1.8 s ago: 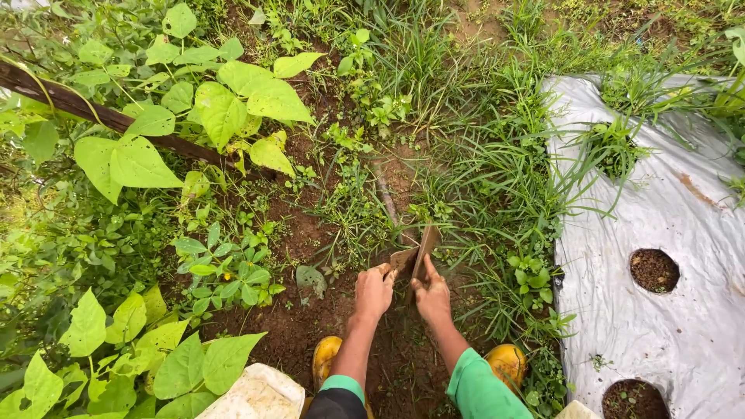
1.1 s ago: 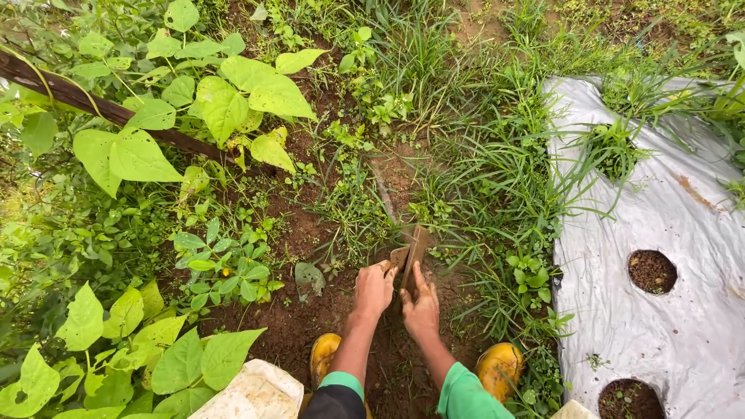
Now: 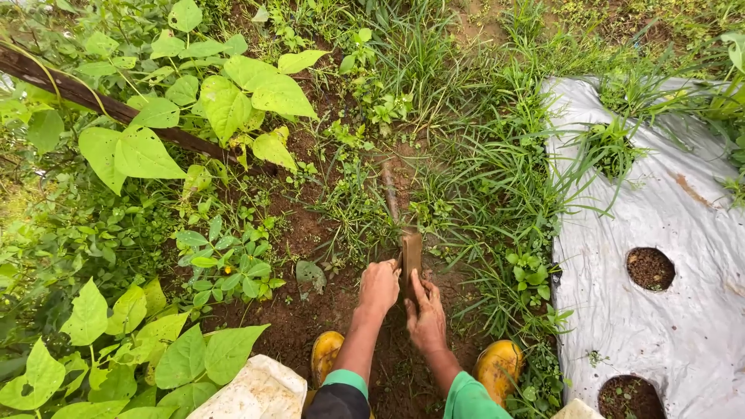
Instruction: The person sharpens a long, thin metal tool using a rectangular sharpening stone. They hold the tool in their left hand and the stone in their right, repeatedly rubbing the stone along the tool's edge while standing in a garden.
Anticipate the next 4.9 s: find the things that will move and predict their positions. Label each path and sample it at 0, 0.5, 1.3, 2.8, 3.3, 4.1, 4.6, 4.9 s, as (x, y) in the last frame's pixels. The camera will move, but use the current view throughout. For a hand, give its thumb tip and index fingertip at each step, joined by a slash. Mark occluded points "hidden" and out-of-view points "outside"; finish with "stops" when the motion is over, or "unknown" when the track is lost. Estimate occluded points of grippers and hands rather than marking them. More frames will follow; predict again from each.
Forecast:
small hand hoe with wooden handle: (395, 215) (398, 222) (412, 244) (425, 228) (414, 224) (428, 220) (450, 232) (447, 227)
rectangular sharpening stone: (412, 263) (436, 273) (471, 293) (496, 267) (490, 255) (442, 275) (457, 275) (459, 265)
left hand: (397, 272)/(398, 274) (406, 277)/(405, 279) (439, 286)/(437, 288) (441, 288)/(433, 278) (432, 277)/(429, 270) (417, 277)/(413, 269) (425, 283)/(421, 272) (424, 283)/(421, 272)
right hand: (406, 300)/(413, 268) (423, 309)/(444, 279) (478, 303)/(479, 295) (473, 292)/(501, 276) (473, 288)/(496, 263) (432, 308)/(445, 283) (442, 305)/(456, 282) (441, 298)/(456, 273)

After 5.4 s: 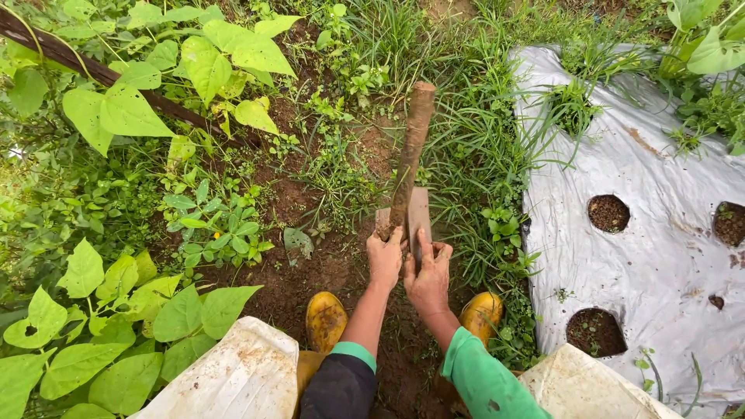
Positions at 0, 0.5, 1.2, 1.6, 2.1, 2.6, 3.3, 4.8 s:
small hand hoe with wooden handle: (407, 172) (441, 183) (434, 179) (425, 175) (408, 167) (435, 175) (419, 167) (429, 173)
rectangular sharpening stone: (419, 222) (439, 210) (441, 208) (437, 215) (438, 206) (428, 221) (420, 220) (446, 210)
right hand: (412, 254)/(422, 227) (423, 242)/(436, 218) (425, 238)/(441, 214) (423, 245)/(438, 220) (424, 241)/(439, 217) (417, 251)/(431, 225) (413, 252)/(424, 225) (430, 241)/(446, 218)

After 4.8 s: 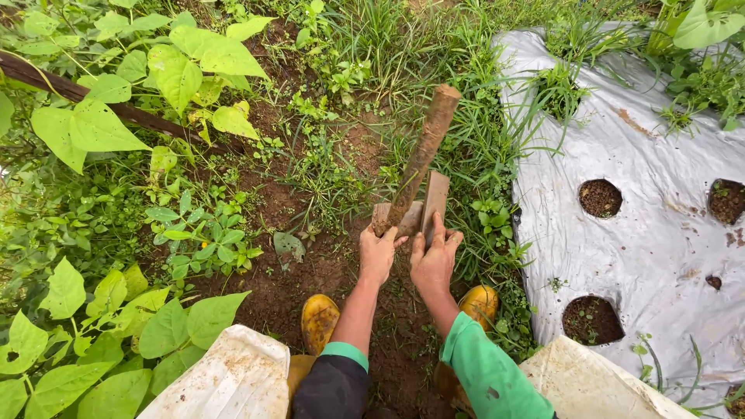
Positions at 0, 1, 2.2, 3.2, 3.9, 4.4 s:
small hand hoe with wooden handle: (417, 170) (427, 174) (435, 180) (423, 175) (410, 168) (415, 167)
rectangular sharpening stone: (434, 207) (418, 214) (403, 215) (420, 225) (423, 224) (430, 224)
left hand: (396, 227)/(395, 217) (400, 227)/(401, 221) (402, 236)/(409, 224) (399, 230)/(400, 220) stops
right hand: (420, 239)/(435, 216) (408, 247)/(420, 219) (408, 250)/(413, 222) (416, 252)/(423, 223) (416, 252)/(429, 227) (418, 249)/(433, 226)

